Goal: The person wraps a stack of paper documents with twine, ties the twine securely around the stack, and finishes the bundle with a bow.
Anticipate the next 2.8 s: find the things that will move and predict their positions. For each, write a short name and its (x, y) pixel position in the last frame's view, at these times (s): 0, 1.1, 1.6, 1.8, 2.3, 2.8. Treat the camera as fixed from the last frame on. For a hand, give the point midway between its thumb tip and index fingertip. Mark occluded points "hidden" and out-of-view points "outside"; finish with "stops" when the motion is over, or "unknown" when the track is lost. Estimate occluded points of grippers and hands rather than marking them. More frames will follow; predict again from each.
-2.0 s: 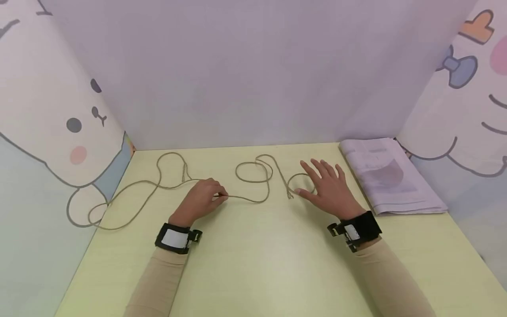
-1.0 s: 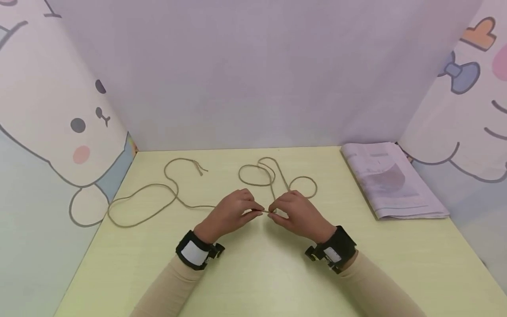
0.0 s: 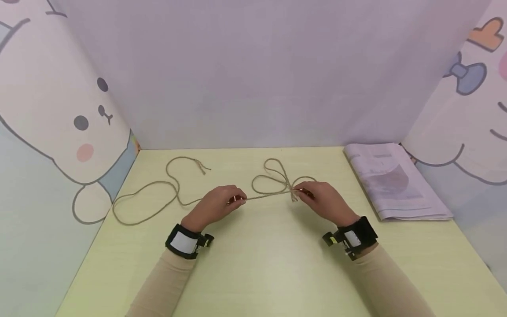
left hand: (248, 202) (233, 199) (214, 204) (208, 202) (206, 199) (239, 168)
right hand: (298, 193) (319, 190) (308, 201) (315, 199) (319, 198) (333, 174)

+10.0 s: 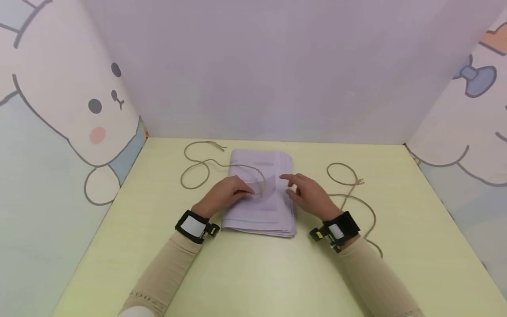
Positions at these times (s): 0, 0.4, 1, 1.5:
long tan twine: (260, 174) (263, 192) (287, 171) hidden
left hand: (254, 195) (253, 192) (243, 187) unknown
right hand: (286, 186) (276, 191) (345, 154) unknown

